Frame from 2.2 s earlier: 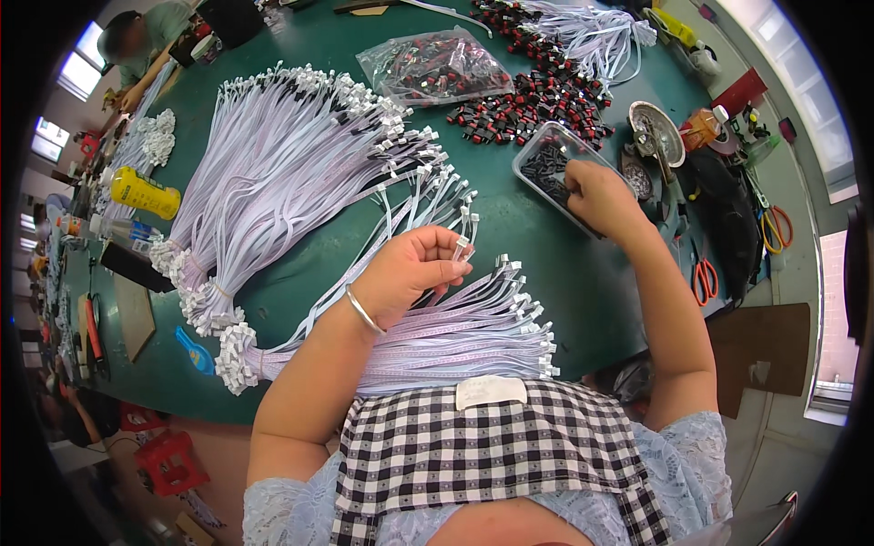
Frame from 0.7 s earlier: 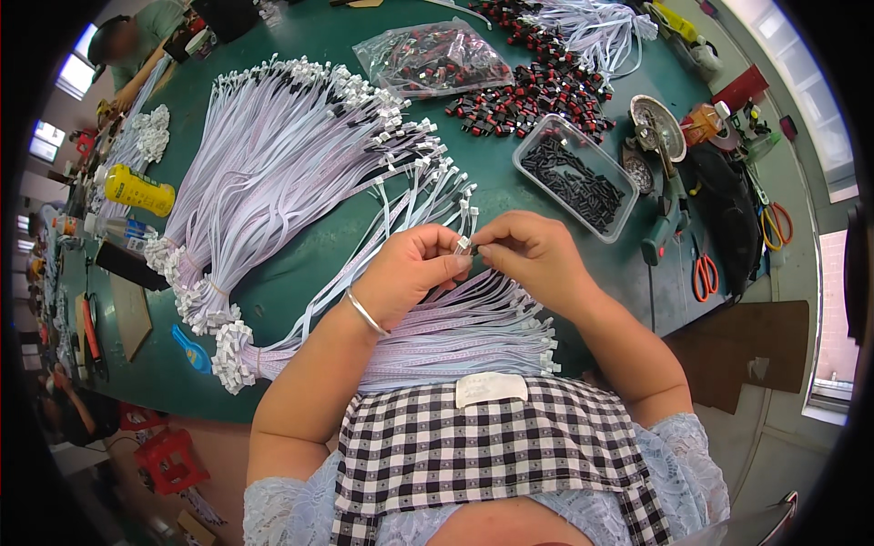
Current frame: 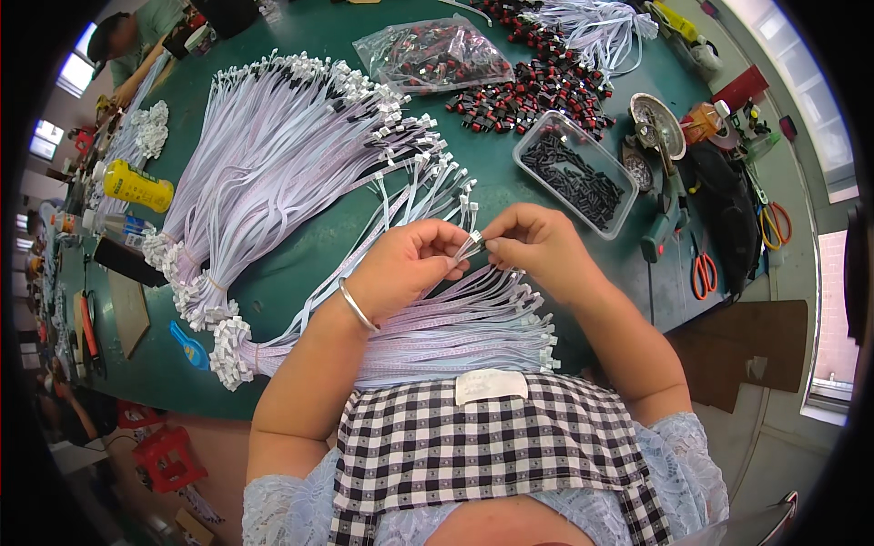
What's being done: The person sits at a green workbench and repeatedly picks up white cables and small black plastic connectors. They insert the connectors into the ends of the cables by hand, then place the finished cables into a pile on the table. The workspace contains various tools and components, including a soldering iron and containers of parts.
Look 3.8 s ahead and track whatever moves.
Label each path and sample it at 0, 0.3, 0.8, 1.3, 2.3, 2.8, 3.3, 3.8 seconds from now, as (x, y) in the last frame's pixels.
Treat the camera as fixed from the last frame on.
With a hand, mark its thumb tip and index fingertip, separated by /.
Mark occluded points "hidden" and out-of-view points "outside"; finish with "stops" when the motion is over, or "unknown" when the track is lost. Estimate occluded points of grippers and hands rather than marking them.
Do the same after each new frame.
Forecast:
white flat cable with plug: (466, 246) (466, 242) (463, 237) (468, 230) (459, 229) (454, 228) stops
small black connector sleeve: (482, 246) (475, 250) (466, 249) (464, 246) hidden hidden hidden hidden
left hand: (462, 262)/(470, 243) (453, 259)/(460, 238) (444, 260)/(459, 216) (448, 259)/(462, 218) (448, 253)/(453, 224) (457, 248)/(453, 233) (448, 252)/(437, 242) (457, 285)/(451, 272)
right hand: (492, 245)/(486, 238) (486, 253)/(480, 243) (475, 251)/(473, 219) (475, 245)/(467, 210) (471, 245)/(464, 215) (469, 230)/(472, 229) (469, 216)/(474, 216) (465, 215)/(468, 215)

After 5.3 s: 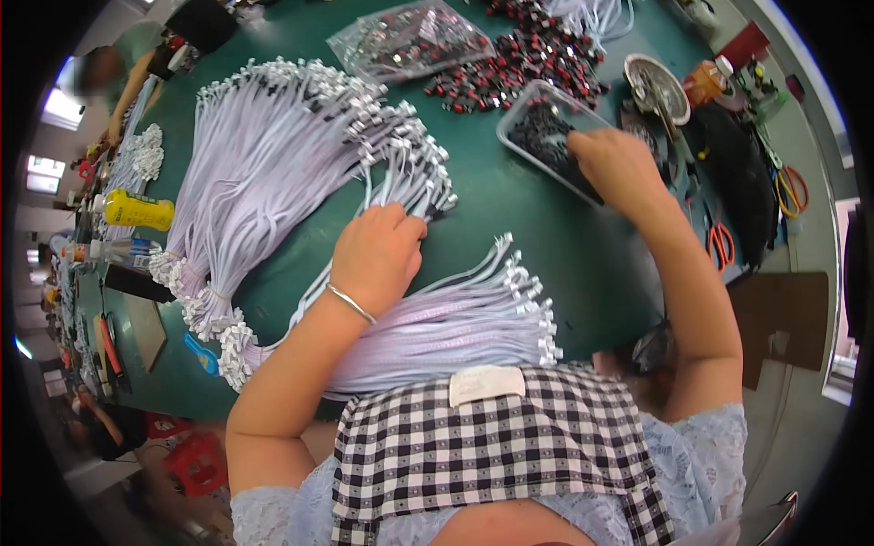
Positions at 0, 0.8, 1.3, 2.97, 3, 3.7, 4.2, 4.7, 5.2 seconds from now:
white flat cable with plug: hidden (482, 244) (486, 260) (480, 248) (480, 248) (477, 253) (475, 254) (476, 274) (463, 267)
left hand: (413, 246)/(417, 239) (460, 278)/(462, 268) (467, 276)/(465, 261) (479, 257)/(483, 250) (479, 257)/(483, 250) (478, 262)/(480, 254) (479, 264)/(482, 258) (464, 289)/(484, 259) (459, 272)/(462, 236)
right hand: (585, 155)/(583, 151) (575, 221)/(565, 212) (522, 299)/(509, 292) (506, 245)/(502, 233) (506, 245)/(502, 233) (504, 248)/(498, 237) (504, 250)/(496, 241) (505, 265)/(500, 258) (490, 270)/(485, 261)

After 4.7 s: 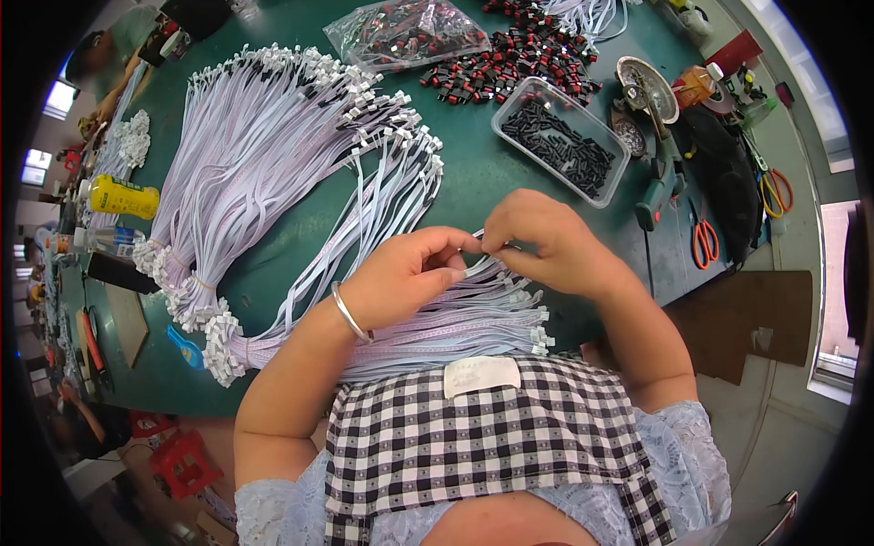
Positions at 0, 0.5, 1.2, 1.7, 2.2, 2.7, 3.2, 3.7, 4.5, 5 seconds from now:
white flat cable with plug: (474, 259) (461, 252) (426, 210) (461, 201) stops
white flat cable with plug: hidden hidden hidden hidden (489, 248) (481, 217) (478, 229) stops
left hand: (457, 277)/(477, 247) (453, 260)/(456, 224) (414, 209)/(411, 200) (464, 271)/(459, 263) (479, 261)/(476, 251) (473, 234)/(471, 232) (474, 242)/(478, 239) stops
right hand: (499, 253)/(495, 245) (484, 257)/(479, 248) (577, 155)/(580, 149) (571, 166)/(565, 159) (575, 158)/(563, 150) (570, 156)/(572, 152) (556, 196)/(560, 186) (507, 236)/(508, 228) (510, 230)/(503, 221) (502, 234)/(505, 224)

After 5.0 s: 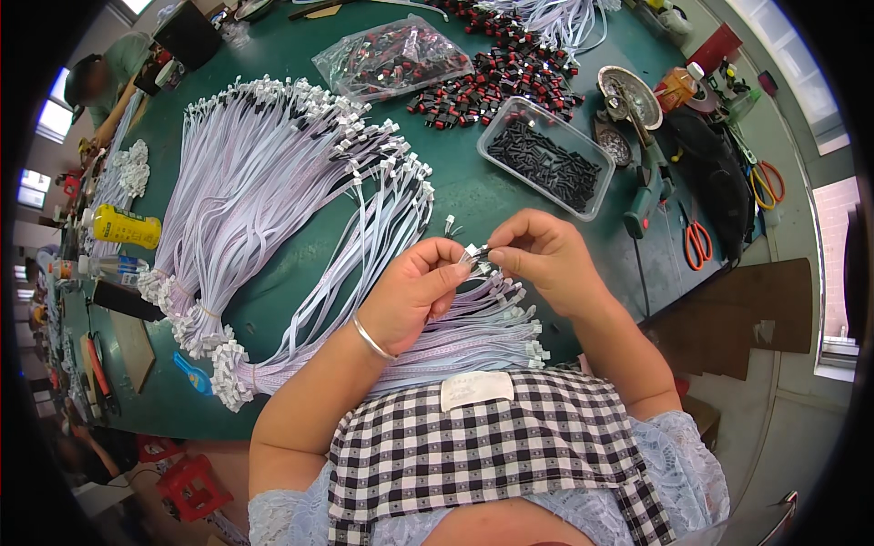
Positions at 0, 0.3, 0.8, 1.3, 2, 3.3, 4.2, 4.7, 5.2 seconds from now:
white flat cable with plug: (467, 254) (466, 254) (470, 259) (483, 261) (457, 218) (458, 229) stops
white flat cable with plug: hidden hidden hidden hidden hidden (476, 276) (453, 266) stops
left hand: (466, 265)/(467, 261) (464, 264)/(467, 261) (463, 275)/(471, 259) (467, 284)/(469, 251) (446, 243)/(445, 220) (462, 291)/(471, 264) (449, 278)/(456, 270) (454, 279)/(459, 274) (455, 283)/(456, 276)
right hand: (490, 255)/(493, 245) (489, 260)/(490, 249) (490, 261)/(489, 248) (484, 274)/(459, 225) (489, 243)/(475, 212) (544, 178)/(542, 166) (543, 274)/(545, 271) (551, 263)/(541, 247) (529, 262)/(523, 254)

